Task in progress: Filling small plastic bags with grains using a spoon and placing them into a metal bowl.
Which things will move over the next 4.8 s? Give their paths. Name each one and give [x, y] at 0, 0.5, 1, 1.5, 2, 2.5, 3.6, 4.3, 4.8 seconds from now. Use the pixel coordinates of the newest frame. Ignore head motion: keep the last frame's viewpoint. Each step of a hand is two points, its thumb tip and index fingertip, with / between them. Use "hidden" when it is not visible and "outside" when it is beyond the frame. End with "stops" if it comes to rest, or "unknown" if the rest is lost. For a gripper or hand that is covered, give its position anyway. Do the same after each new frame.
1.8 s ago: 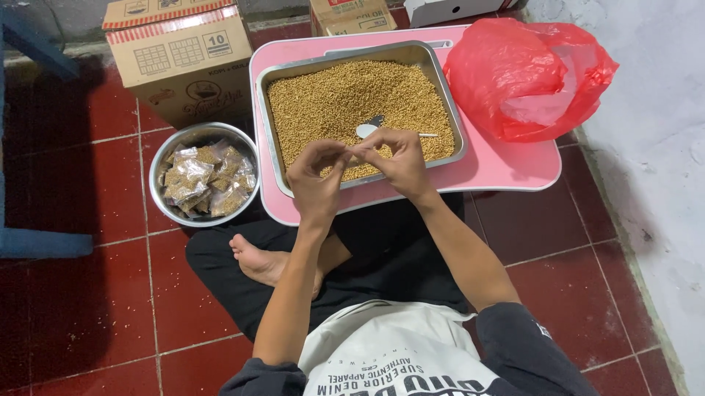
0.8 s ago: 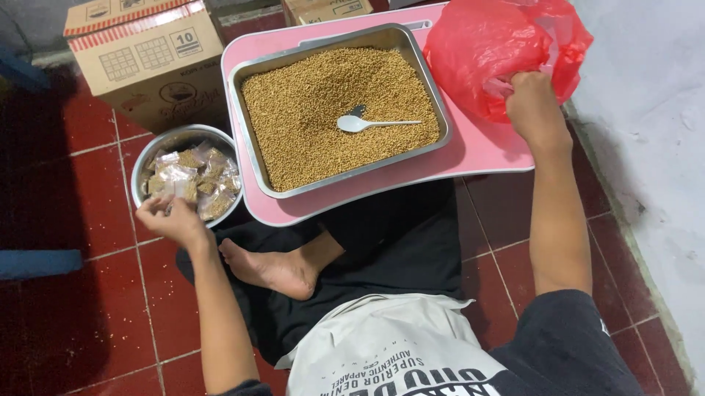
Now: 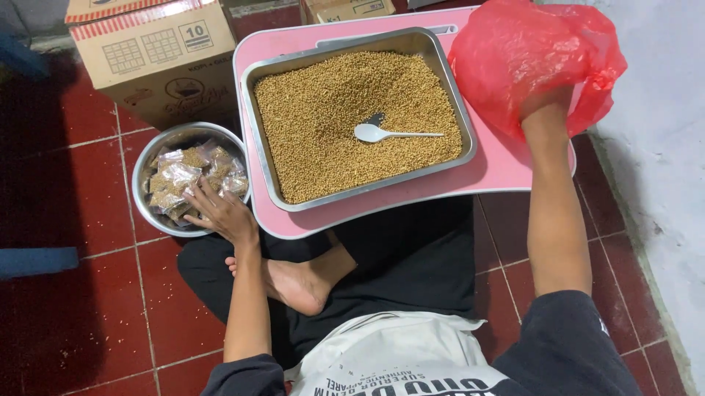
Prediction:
white plastic spoon: [383, 134] [383, 134] [383, 134] [383, 134] [383, 134] [383, 134] [370, 125] [362, 125] [355, 130]
small clear plastic bag: hidden [534, 117] [489, 140] [384, 189] [380, 198] [339, 184] [285, 185] [302, 156] [313, 153]
left hand: [224, 189]/[202, 178] [226, 190]/[205, 178] [210, 193]/[190, 182] [377, 227]/[356, 161] [389, 220]/[380, 175] [354, 189]/[334, 161] [302, 188]/[273, 166] [318, 161]/[298, 131] [327, 160]/[312, 122]
right hand: [532, 92]/[529, 85] [537, 123]/[528, 108] [491, 149]/[495, 146] [388, 193]/[383, 201] [380, 205]/[379, 201] [391, 150]/[390, 146] [373, 123]/[378, 128] [370, 119]/[375, 123] [359, 120]/[358, 122]

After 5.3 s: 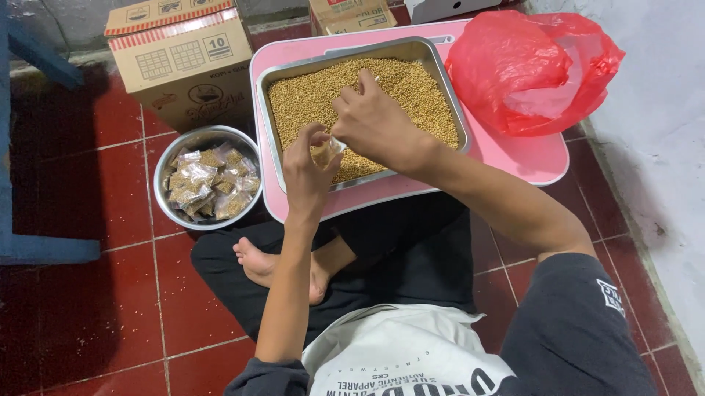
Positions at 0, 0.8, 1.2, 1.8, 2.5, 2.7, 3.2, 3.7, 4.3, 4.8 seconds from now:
white plastic spoon: [338, 143] [376, 90] [380, 118] stops
small clear plastic bag: [325, 150] [307, 109] [345, 70] [343, 68] [348, 71] [347, 71] [350, 74] [345, 69] [316, 47] [250, 32]
left hand: [339, 158]/[322, 125] [323, 113]/[309, 84] [354, 70]/[339, 49] [344, 67]/[341, 58] [345, 71]/[340, 58] [345, 72]/[340, 53] [350, 68]/[348, 65] [338, 59]/[336, 60] [309, 41]/[311, 42] [237, 19]/[228, 13]
right hand: [354, 122]/[360, 123] [388, 87]/[382, 87] [364, 96]/[363, 82] [347, 68]/[348, 64] [352, 67]/[353, 67] [353, 67]/[353, 68] [351, 66]/[354, 70] [364, 40]/[372, 52] [376, 42]/[383, 34] [370, 49]/[381, 44]

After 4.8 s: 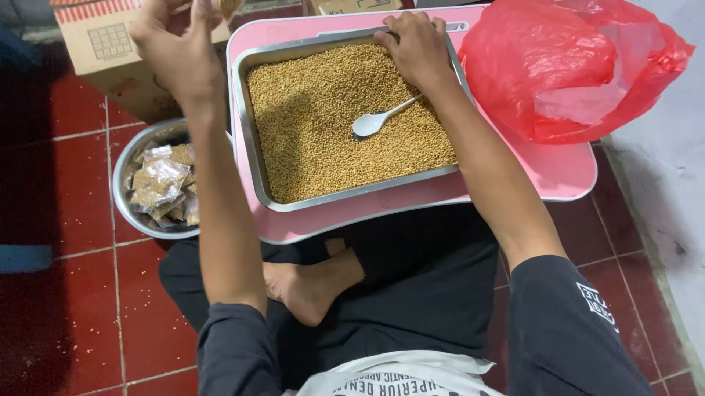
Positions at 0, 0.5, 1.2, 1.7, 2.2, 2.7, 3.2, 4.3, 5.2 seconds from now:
small clear plastic bag: [226, 8] [117, 56] [156, 162] [156, 174] [156, 174] hidden hidden hidden hidden
small clear plastic bag: hidden hidden hidden hidden hidden hidden [558, 87] [391, 129] [378, 118]
left hand: outside [92, 27]/[80, 32] [198, 172]/[177, 150] [191, 171]/[188, 156] [190, 184]/[188, 167] [175, 210]/[178, 201] [175, 188]/[179, 178] [405, 168]/[389, 98] [387, 135]/[389, 89]
right hand: [373, 34]/[385, 28] [371, 33]/[381, 28] [383, 21]/[388, 26] [407, 49]/[405, 14] [555, 91]/[551, 103] [560, 87]/[559, 84] [572, 79]/[579, 76] [400, 134]/[392, 124] [405, 128]/[418, 107]

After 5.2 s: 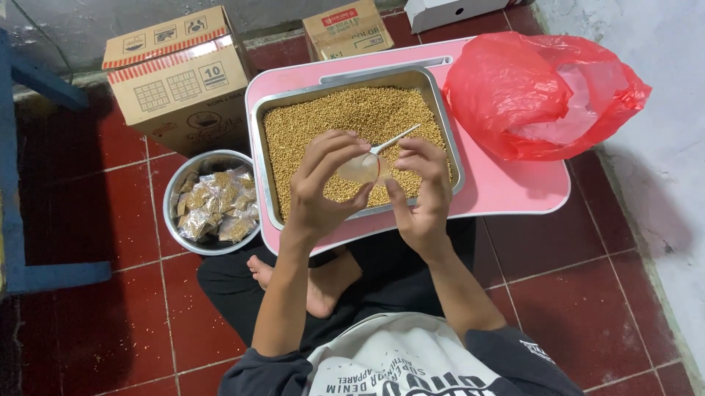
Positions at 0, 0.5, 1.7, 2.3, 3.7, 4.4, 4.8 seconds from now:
white plastic spoon: [380, 147] [380, 147] [373, 151] [359, 162] [370, 148] [371, 149] [360, 148]
small clear plastic bag: [362, 168] [370, 185] [304, 175] [301, 175] [337, 167] [348, 168] [344, 164]
left hand: [373, 179]/[369, 146] [379, 189]/[382, 164] [314, 182]/[303, 161] [310, 181]/[298, 159] [348, 172]/[342, 151] [362, 171]/[353, 150] [355, 167]/[344, 147]
right hand: [386, 174]/[393, 160] [367, 191]/[358, 176] [383, 146]/[383, 140] [368, 146]/[370, 150] [382, 134]/[387, 141] [387, 133]/[395, 136] [377, 124]/[380, 130]

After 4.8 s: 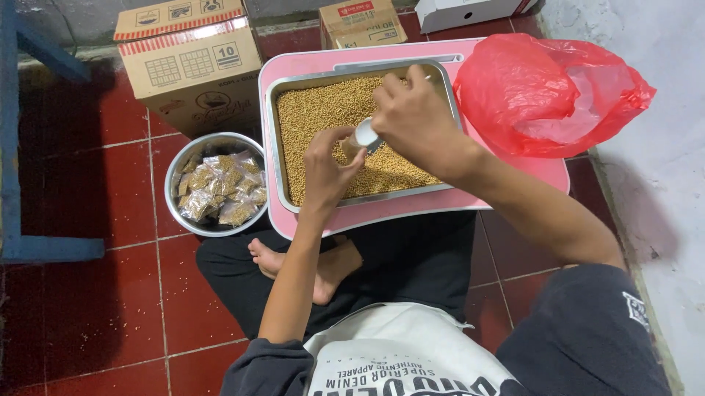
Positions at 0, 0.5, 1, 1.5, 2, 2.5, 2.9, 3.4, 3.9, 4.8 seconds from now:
white plastic spoon: [371, 129] [388, 130] stops
small clear plastic bag: [351, 147] [336, 132] [350, 90] [362, 77] [365, 79] [361, 85] [363, 87] [359, 82] [356, 79] [161, 163]
left hand: [362, 151]/[353, 130] [350, 136]/[338, 121] [353, 82]/[343, 70] [359, 70]/[357, 61] [360, 76]/[358, 63] [357, 77]/[353, 64] [363, 79]/[361, 71] [356, 66]/[353, 66] [346, 56]/[348, 60] [164, 179]/[150, 179]
right hand: [389, 106]/[392, 113] [404, 125]/[395, 124] [357, 82]/[359, 68] [364, 70]/[364, 67] [368, 76]/[369, 71] [363, 80]/[366, 75] [364, 80]/[365, 77] [366, 73]/[372, 75] [365, 72]/[378, 80] [542, 113]/[545, 119]

